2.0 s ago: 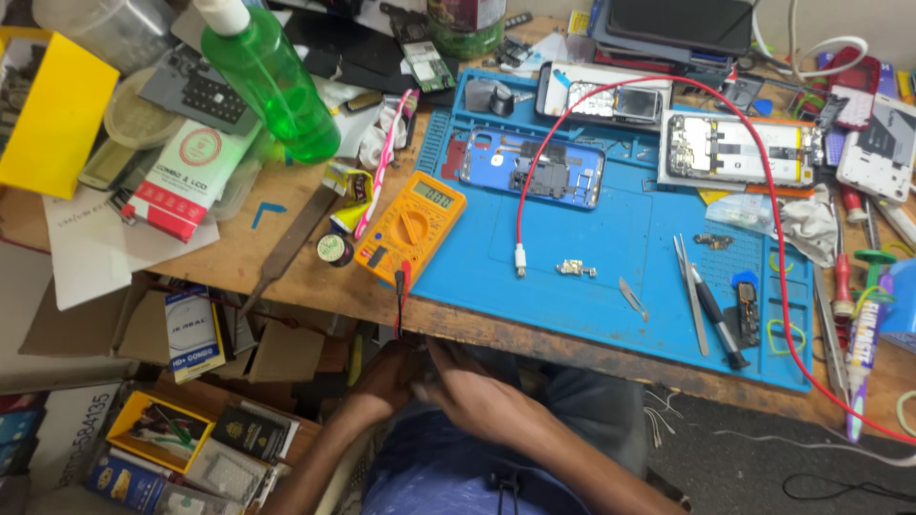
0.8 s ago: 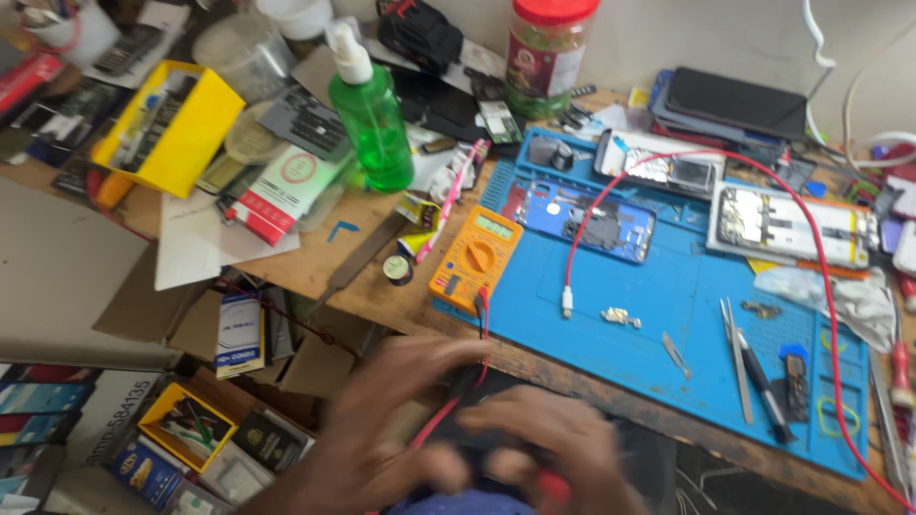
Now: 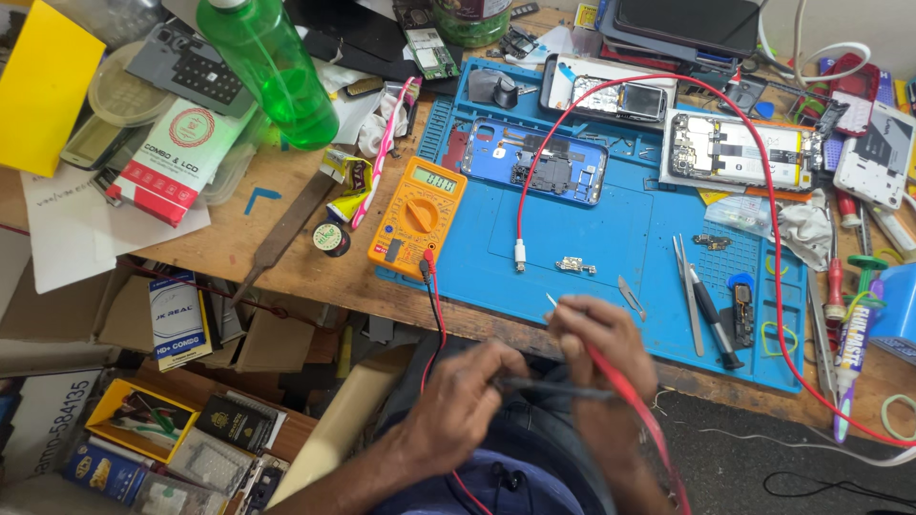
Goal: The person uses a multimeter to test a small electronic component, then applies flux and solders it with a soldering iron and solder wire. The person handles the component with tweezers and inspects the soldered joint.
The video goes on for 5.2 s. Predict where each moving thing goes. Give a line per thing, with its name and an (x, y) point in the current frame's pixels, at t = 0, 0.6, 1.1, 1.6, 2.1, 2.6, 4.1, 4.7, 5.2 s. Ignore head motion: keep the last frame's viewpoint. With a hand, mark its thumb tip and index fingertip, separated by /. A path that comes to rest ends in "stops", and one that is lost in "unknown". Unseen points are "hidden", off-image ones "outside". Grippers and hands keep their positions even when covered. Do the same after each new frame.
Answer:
red multimeter probe: (607, 370) (600, 307) (569, 307) (567, 308) (569, 309) (567, 309) (374, 385) hidden hidden
black multimeter probe: (537, 388) (458, 331) (484, 306) (487, 306) (489, 306) (490, 306) (403, 392) hidden hidden
red USB cable with white plug: (747, 122) (747, 122) (747, 122) (747, 122) (747, 122) (747, 122) (747, 122) (776, 142) (802, 287)
tiny metal charging port: (520, 269) (520, 269) (520, 269) (520, 269) (520, 269) (520, 269) (520, 269) (519, 190) (600, 389)
left hand: (490, 390)/(515, 369) (489, 315)/(507, 294) (497, 302)/(496, 285) (501, 305)/(498, 290) (502, 305)/(501, 287) (502, 307)/(502, 288) (416, 369)/(422, 356) (376, 347)/(389, 314) (586, 388)/(595, 372)
right hand: (559, 333)/(556, 311) (570, 289)/(575, 268) (540, 296)/(546, 278) (538, 297)/(543, 279) (539, 298)/(544, 280) (538, 301)/(543, 283) (501, 353)/(480, 325) (555, 175)/(546, 168) (634, 433)/(637, 392)

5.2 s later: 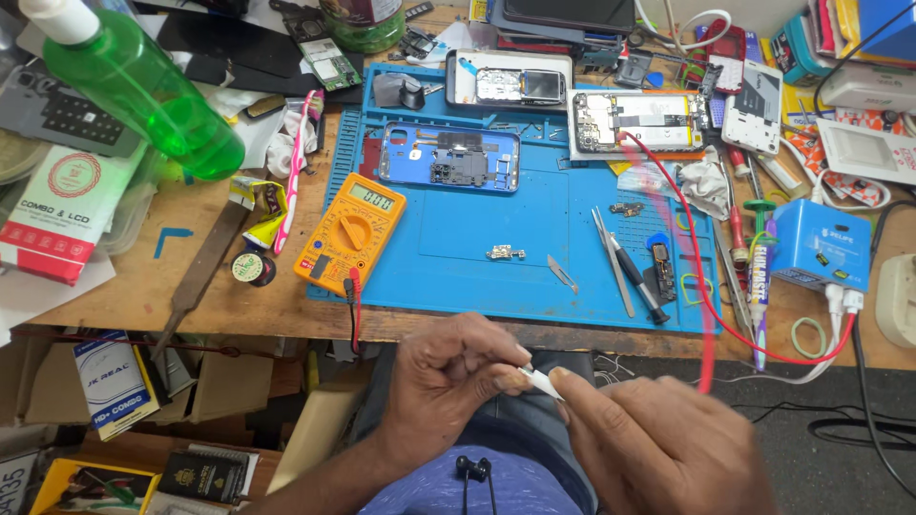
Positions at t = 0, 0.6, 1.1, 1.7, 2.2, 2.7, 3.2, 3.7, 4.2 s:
red USB cable with white plug: (687, 236) (608, 150) (613, 168) (698, 390) (636, 440) (642, 471) stops
small phone circuit board: (505, 253) (505, 253) (505, 253) (511, 254) (506, 254) (514, 252) (519, 265) (532, 272) (534, 270)
left hand: (512, 371)/(519, 353) (497, 365)/(506, 356) (307, 234)/(309, 235) (506, 274)/(504, 263) (486, 253)/(484, 244) (507, 263)/(507, 247) (511, 258)/(514, 250) (524, 274)/(523, 262) (526, 279)/(527, 253)
right hand: (564, 404)/(555, 365) (528, 385)/(528, 358) (569, 390)/(573, 369) (819, 509)/(848, 499) (721, 476)/(728, 438) (694, 405)/(702, 373) (659, 390)/(663, 359) (892, 460)/(855, 441) outside

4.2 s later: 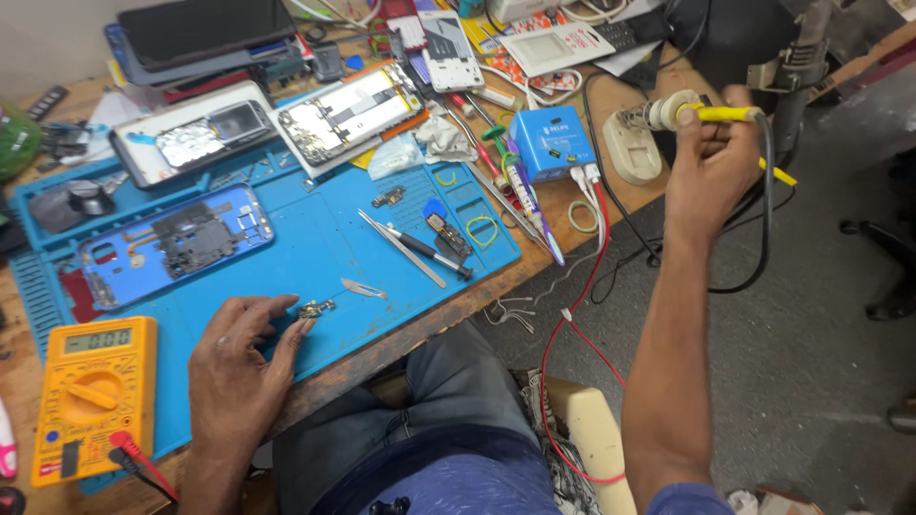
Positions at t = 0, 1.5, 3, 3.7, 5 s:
small phone circuit board: (315, 308) (284, 320) stops
yellow-handled soldering iron: (704, 113) (476, 276) (397, 346) (411, 333) (401, 340)
left hand: (305, 324)/(293, 299) (283, 332)/(272, 318) (288, 333)/(277, 323) stops
right hand: (699, 109)/(724, 89) (508, 259)/(494, 263) (424, 341)/(424, 324) (438, 324)/(439, 312) (431, 332)/(432, 314)

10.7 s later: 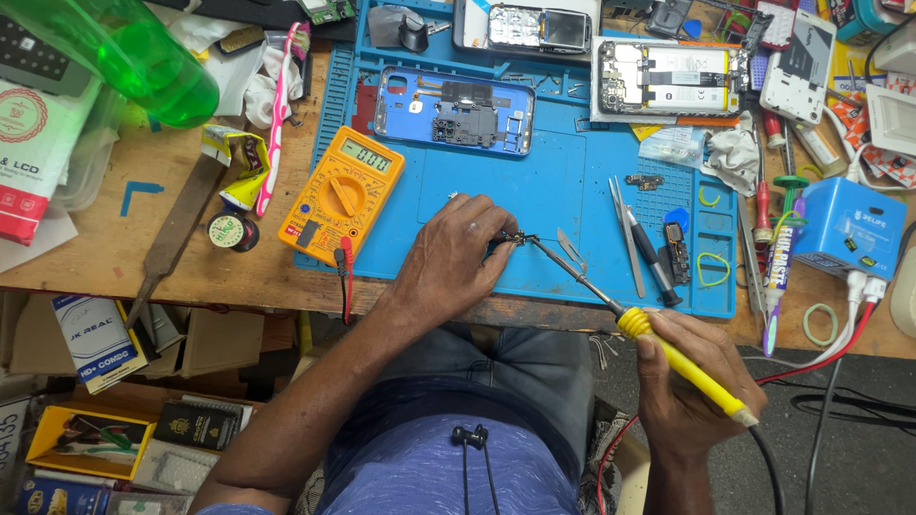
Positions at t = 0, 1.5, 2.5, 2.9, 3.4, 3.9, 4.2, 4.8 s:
small phone circuit board: (518, 237) (547, 268) stops
yellow-handled soldering iron: (637, 323) (764, 279) (773, 313) (746, 282) (673, 233) (647, 242) (691, 245) (731, 272)
small round spool of solder wick: hidden hidden hidden (586, 259) (555, 278) (524, 289) (510, 277) (472, 260)
left hand: (508, 249)/(508, 233) (486, 279)/(495, 226) unknown
right hand: (645, 331)/(658, 322) (764, 308)/(779, 300) (755, 326)/(783, 309) (691, 303)/(712, 301) (600, 274)/(652, 251) (586, 281)/(629, 258) (623, 283)/(667, 261) (697, 325)/(712, 294)

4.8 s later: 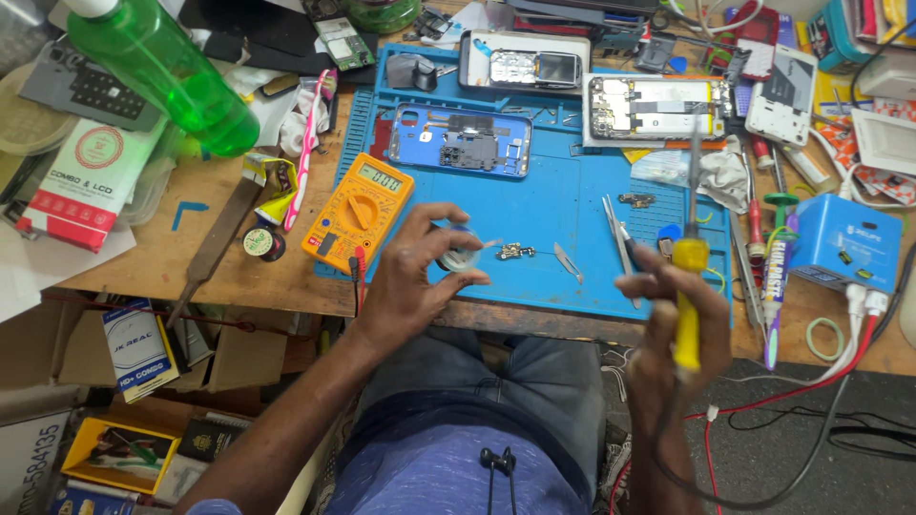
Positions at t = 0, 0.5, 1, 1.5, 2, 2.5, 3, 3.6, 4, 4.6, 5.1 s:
yellow-handled soldering iron: (690, 256) (731, 321) (686, 334) (651, 338) (632, 330) (636, 320) (628, 315) (624, 312) (622, 304) (644, 287) (648, 298)
small round spool of solder wick: (458, 253) (502, 272) (508, 269) stops
left hand: (486, 282)/(475, 251) (512, 284)/(506, 259) (500, 273)/(521, 258) (496, 273)/(520, 255) (494, 276)/(519, 259) (493, 276)/(518, 260) (494, 278)/(518, 261) (493, 284)/(520, 261) (491, 284)/(512, 267) (487, 282)/(520, 265) (493, 274)/(523, 256)
right hand: (663, 306)/(676, 279) (738, 377)/(753, 336) (695, 353)/(714, 343) (664, 348)/(679, 339) (644, 339)/(656, 331) (650, 326)/(661, 319) (644, 319)/(652, 313) (638, 320)/(651, 312) (634, 311)/(647, 298) (663, 291)/(678, 277) (667, 300)/(680, 292)

